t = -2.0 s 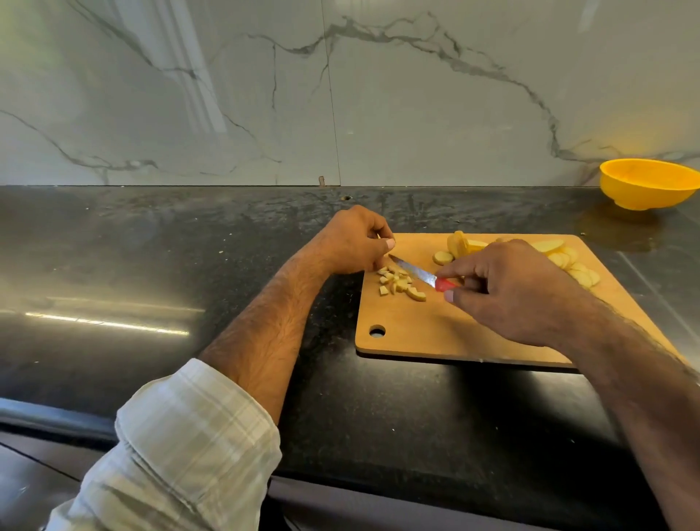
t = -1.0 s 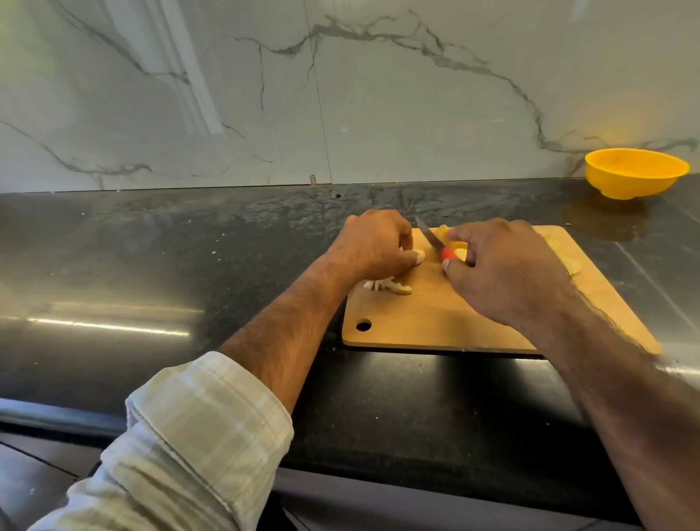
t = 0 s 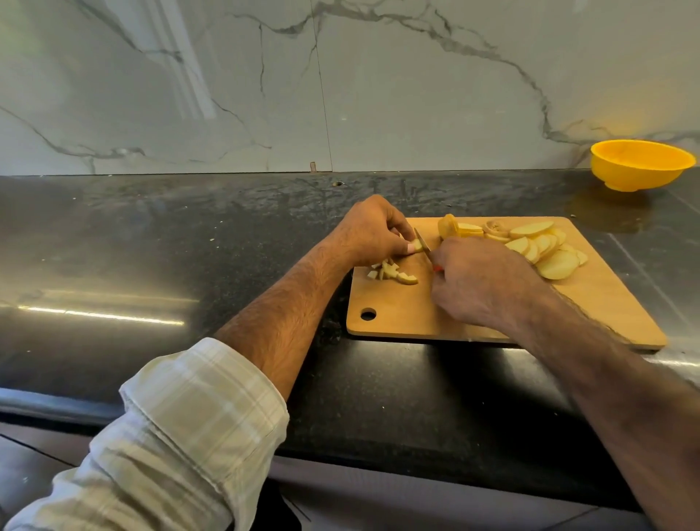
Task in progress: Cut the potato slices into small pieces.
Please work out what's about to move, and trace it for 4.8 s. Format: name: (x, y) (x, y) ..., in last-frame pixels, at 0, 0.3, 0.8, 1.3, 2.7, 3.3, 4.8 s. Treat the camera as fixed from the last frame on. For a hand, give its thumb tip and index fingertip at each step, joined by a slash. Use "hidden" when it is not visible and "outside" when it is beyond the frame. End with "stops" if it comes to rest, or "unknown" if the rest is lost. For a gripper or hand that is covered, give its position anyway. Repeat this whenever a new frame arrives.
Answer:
red-handled paring knife: (433, 263) (432, 263) (427, 265) (428, 263) (464, 230) (440, 261) (426, 257)
left hand: (414, 246)/(412, 240) (411, 244)/(411, 239) (408, 244)/(406, 240) (407, 245)/(405, 241) (429, 247)/(419, 230) (398, 244)/(403, 233) (399, 243)/(403, 239)
right hand: (430, 277)/(435, 272) (427, 275)/(432, 275) (422, 283)/(428, 274) (425, 271)/(423, 261) (459, 231)/(457, 215) (440, 263)/(439, 265) (430, 259)/(425, 261)

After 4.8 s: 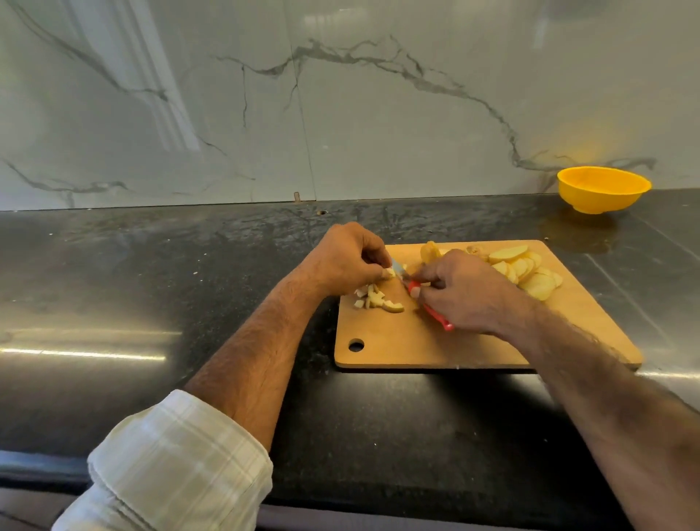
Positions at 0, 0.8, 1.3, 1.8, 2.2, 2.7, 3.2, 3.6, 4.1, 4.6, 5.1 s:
red-handled paring knife: (411, 285) (414, 291) (425, 290) (419, 288) (420, 282) (423, 282) (417, 295) (476, 243) (472, 238) stops
left hand: (384, 271)/(388, 267) (356, 242)/(353, 246) (359, 244)/(365, 245) (374, 255)/(363, 239) (379, 272)/(370, 238) (364, 252)/(357, 238) (353, 244)/(356, 244) (382, 240)/(375, 237) (434, 270)/(425, 247) (437, 264)/(433, 241) (442, 260)/(429, 238)
right hand: (415, 287)/(410, 288) (418, 289)/(408, 278) (426, 295)/(418, 278) (425, 291)/(420, 280) (427, 284)/(422, 273) (428, 281)/(424, 273) (421, 302)/(417, 292) (480, 245)/(483, 238) (473, 234)/(480, 230) (477, 228)/(485, 224) (477, 229)/(487, 226)

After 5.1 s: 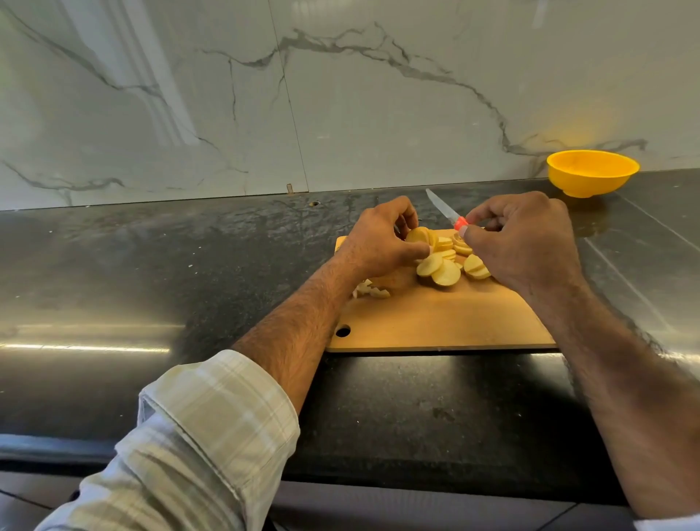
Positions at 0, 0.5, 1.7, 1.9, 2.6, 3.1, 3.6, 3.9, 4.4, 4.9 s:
red-handled paring knife: (458, 221) (458, 224) (434, 252) (418, 277) (414, 274) (411, 278) (408, 278) (407, 282) stops
round potato slice: (417, 239) (416, 233) (382, 237) (380, 257) (388, 263) stops
left hand: (428, 247)/(415, 226) (422, 240)/(415, 213) (386, 232)/(387, 225) (383, 257)/(386, 236) (379, 266)/(383, 254) (387, 267)/(379, 258) stops
right hand: (458, 215)/(469, 212) (459, 218)/(469, 214) (434, 249)/(438, 245) (416, 280)/(419, 269) (413, 281)/(412, 262) (406, 289)/(410, 271) (402, 291)/(409, 275) (402, 296)/(408, 282) (396, 292)/(397, 277) (397, 295)/(399, 280)

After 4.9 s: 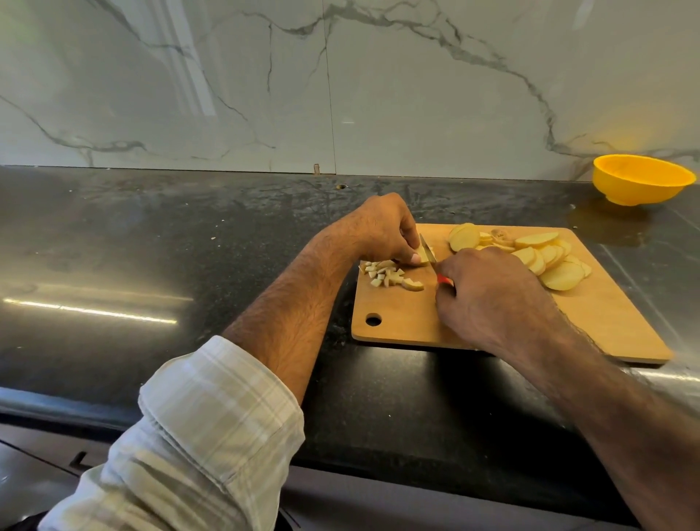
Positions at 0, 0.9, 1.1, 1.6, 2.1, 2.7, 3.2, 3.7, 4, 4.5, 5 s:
red-handled paring knife: (440, 276) (435, 277) (432, 273) (436, 263) (424, 275) (421, 275) (458, 249) (458, 266) (452, 271) stops
left hand: (418, 255)/(417, 245) (411, 256)/(413, 246) (410, 256)/(412, 246) (409, 256)/(410, 246) (406, 257)/(408, 248) (403, 256)/(408, 248) (419, 258)/(414, 234) (412, 258)/(419, 236) (402, 250)/(411, 239) (420, 253)/(418, 244) (417, 260)/(417, 247)
right hand: (433, 288)/(434, 272) (430, 287)/(431, 276) (430, 285)/(430, 282) (428, 270)/(429, 265) (420, 283)/(421, 274) (419, 286)/(420, 273) (458, 249)/(450, 237) (458, 273)/(452, 261) (454, 280)/(448, 271) (449, 277)/(451, 273) (447, 279)/(448, 264)

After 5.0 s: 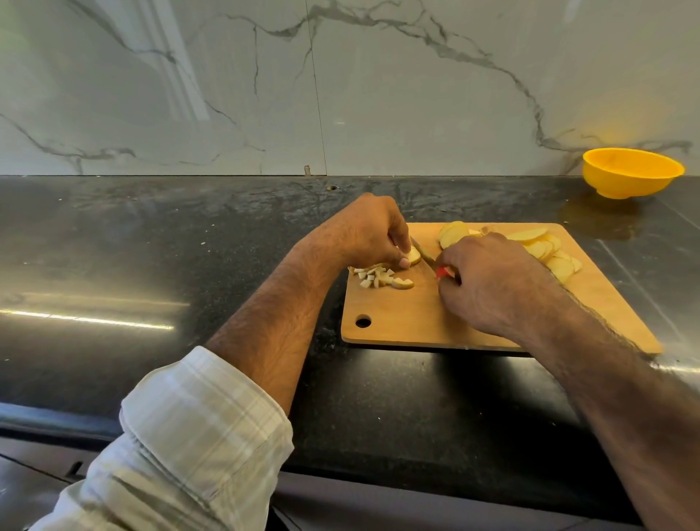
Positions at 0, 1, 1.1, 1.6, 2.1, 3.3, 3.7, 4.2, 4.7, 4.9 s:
red-handled paring knife: (439, 270) (421, 266) (418, 262) (422, 265) (433, 256) (425, 275) (423, 275) (418, 273) (440, 273) (434, 268)
round potato slice: (411, 255) (412, 256) (413, 256) (410, 256) (411, 255) (411, 252) (406, 253) (407, 250) (405, 255) (390, 260)
left hand: (407, 259)/(407, 247) (409, 252)/(406, 249) (409, 252)/(407, 249) (405, 259)/(405, 245) (407, 254)/(401, 247) (405, 258)/(401, 248) (400, 254)/(398, 249) (398, 255)/(398, 250) (368, 243)/(358, 248) (376, 243)/(368, 250)
right hand: (437, 279)/(438, 263) (422, 292)/(421, 275) (422, 291)/(421, 273) (417, 270)/(425, 262) (434, 270)/(437, 245) (427, 287)/(418, 268) (425, 284)/(413, 262) (421, 283)/(412, 271) (444, 283)/(431, 266) (435, 275)/(422, 250)

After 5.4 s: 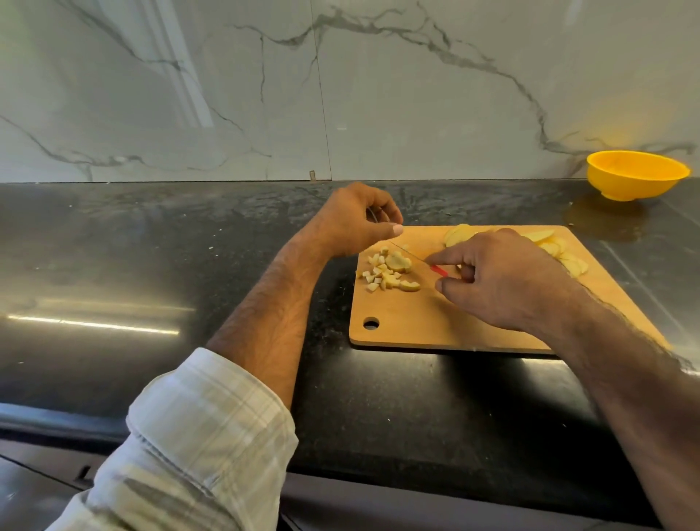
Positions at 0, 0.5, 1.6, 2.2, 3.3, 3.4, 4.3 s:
red-handled paring knife: (431, 266) (443, 264) (526, 209) (456, 249) (472, 270) (474, 275) (473, 303)
round potato slice: hidden hidden (489, 270) (412, 239) (430, 261) (433, 264) (438, 274)
left hand: (398, 228)/(394, 227) (378, 225)/(374, 223) (509, 291)/(477, 265) (406, 237)/(399, 235) (430, 253)/(418, 250) (434, 256)/(418, 254) (439, 277)/(431, 264)
right hand: (435, 274)/(422, 252) (448, 273)/(435, 255) (527, 211)/(527, 215) (460, 249)/(459, 251) (475, 277)/(473, 274) (477, 279)/(474, 275) (466, 317)/(463, 310)

